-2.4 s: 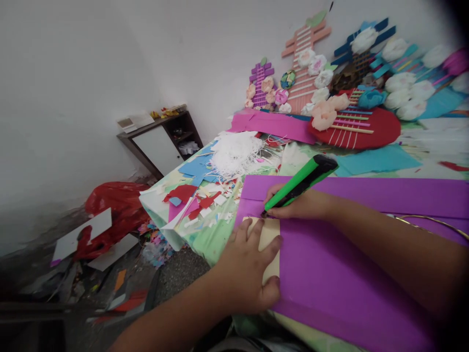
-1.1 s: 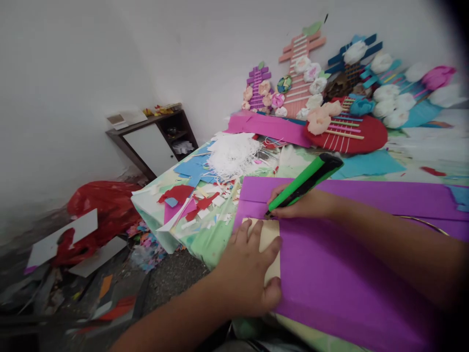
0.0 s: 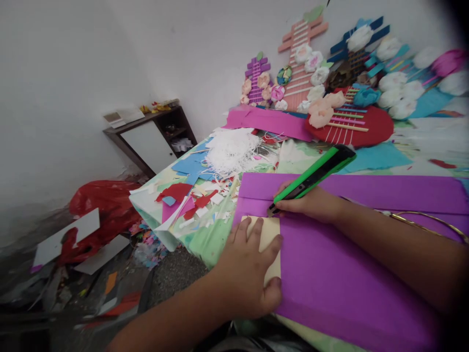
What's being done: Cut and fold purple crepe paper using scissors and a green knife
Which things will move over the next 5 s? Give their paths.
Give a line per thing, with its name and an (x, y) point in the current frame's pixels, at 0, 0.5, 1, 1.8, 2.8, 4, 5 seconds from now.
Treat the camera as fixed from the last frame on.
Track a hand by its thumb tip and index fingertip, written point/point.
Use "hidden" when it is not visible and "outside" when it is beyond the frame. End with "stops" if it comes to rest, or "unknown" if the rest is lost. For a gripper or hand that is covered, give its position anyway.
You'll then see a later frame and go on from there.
green and black utility knife: (313, 177) (312, 182) (319, 178) (320, 178) (326, 180) (328, 177) (327, 170)
left hand: (279, 285)/(281, 237) (279, 285)/(281, 237) (278, 285)/(281, 238) (278, 286)/(281, 238) (278, 284)/(281, 237) (276, 284)/(280, 237) (277, 218)/(275, 222)
right hand: (276, 205)/(276, 206) (274, 211)/(273, 210) (279, 208)/(278, 208) (280, 208)/(279, 209) (283, 213)/(282, 212) (285, 207)/(287, 206) (294, 189)/(295, 189)

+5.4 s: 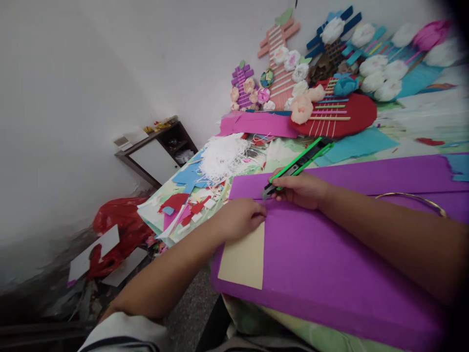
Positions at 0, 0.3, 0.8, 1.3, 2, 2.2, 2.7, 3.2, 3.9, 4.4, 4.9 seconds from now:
green and black utility knife: (298, 165) (299, 165) (299, 165) (299, 165) (299, 166) (299, 166) (301, 164) (301, 164) (285, 160) (282, 168) (275, 170)
pale yellow rectangular card: (244, 251) (244, 251) (245, 250) (245, 250) (253, 251) (254, 250) (257, 238) (205, 203) stops
left hand: (263, 217)/(267, 221) (263, 216)/(263, 222) (263, 214)/(260, 221) (261, 211)/(261, 216) (261, 211)/(259, 215) (261, 210)/(258, 214) (247, 195)/(244, 204) (189, 184)/(190, 189) (257, 247)/(256, 234) stops
right hand: (270, 183)/(271, 184) (273, 180)/(272, 180) (271, 182)/(272, 182) (271, 184)/(272, 183) (270, 187)/(270, 187) (270, 187)/(270, 187) (272, 180)/(273, 180) (269, 183)/(271, 182) (254, 196)/(260, 196) (255, 199)/(261, 202) (252, 203)/(260, 206)

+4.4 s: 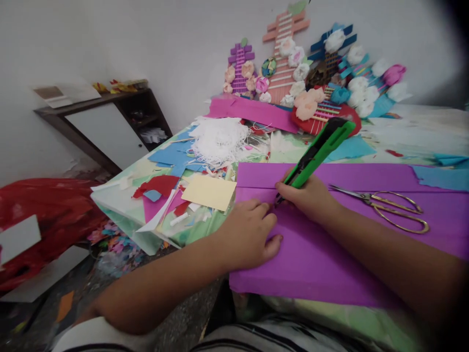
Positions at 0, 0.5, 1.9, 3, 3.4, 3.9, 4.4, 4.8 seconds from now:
green and black utility knife: (314, 156) (305, 157) (312, 160) (302, 166) stops
left hand: (281, 238)/(272, 224) (281, 238)/(272, 225) (282, 238)/(274, 214) stops
right hand: (277, 187)/(280, 191) (273, 191)/(279, 194) (277, 185)/(282, 195) (274, 192)/(281, 200) (273, 198)/(278, 201) (274, 189)/(282, 200) (272, 195)/(279, 203) (273, 192)/(283, 202)

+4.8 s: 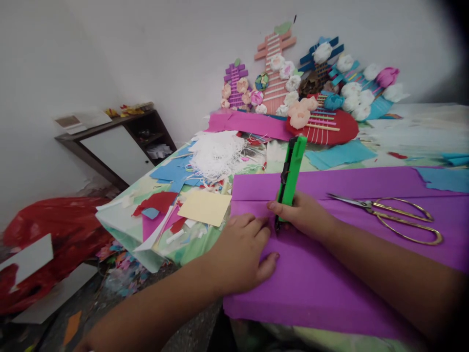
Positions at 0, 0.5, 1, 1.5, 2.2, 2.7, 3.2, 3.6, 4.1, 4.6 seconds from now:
green and black utility knife: (290, 178) (290, 177) (298, 175) (325, 185) (308, 195) (310, 190) (301, 195) (308, 189) (303, 192) (305, 193)
right hand: (266, 206)/(278, 215) (266, 206)/(278, 215) (268, 204)/(278, 214) (283, 212)/(287, 221) (273, 221)/(286, 226) (274, 219)/(284, 227) (270, 226)/(279, 226) (274, 215)/(283, 224) (269, 221)/(280, 225) (271, 220)/(282, 227)

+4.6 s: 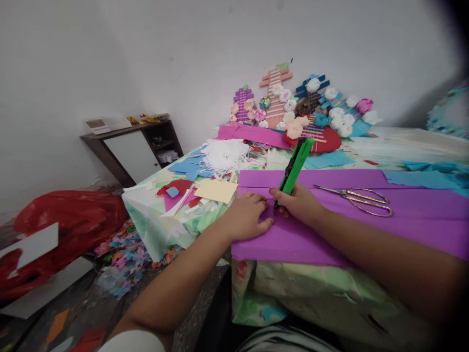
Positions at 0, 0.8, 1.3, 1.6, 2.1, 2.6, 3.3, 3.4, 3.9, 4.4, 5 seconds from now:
right hand: (269, 191)/(277, 200) (269, 191)/(276, 199) (271, 189)/(278, 200) (268, 194)/(276, 203) (271, 191)/(278, 202) (267, 200)/(276, 207) (270, 196)/(277, 204) (270, 197)/(277, 204) (270, 203)/(277, 207) (269, 198)/(277, 206) (269, 202)/(278, 206)

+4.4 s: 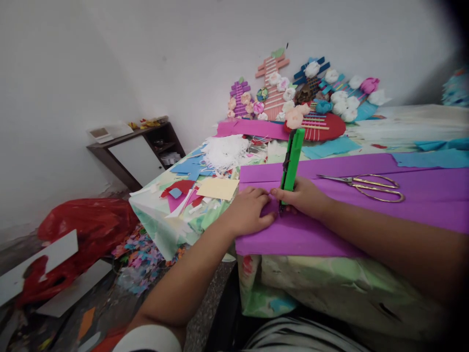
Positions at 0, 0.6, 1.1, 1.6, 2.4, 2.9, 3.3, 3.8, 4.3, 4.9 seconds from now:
green and black utility knife: (291, 167) (287, 170) (289, 168) (284, 170) (288, 170) (282, 174) (287, 172) (287, 173) (278, 181) (294, 172)
left hand: (276, 214)/(271, 204) (276, 215)/(273, 203) (276, 215)/(271, 205) (276, 215)/(272, 204) (275, 216)/(271, 203) (274, 215)/(272, 205) (276, 216)/(271, 204) (275, 216)/(272, 203) (274, 216)/(272, 207) (279, 234)/(272, 203)
right hand: (270, 193)/(280, 199) (271, 197)/(280, 200) (271, 192)/(281, 198) (271, 195)/(282, 198) (271, 196)/(283, 201) (270, 202)/(278, 203) (271, 196)/(282, 202) (272, 201)/(280, 203) (273, 207)/(280, 209) (275, 194)/(284, 202)

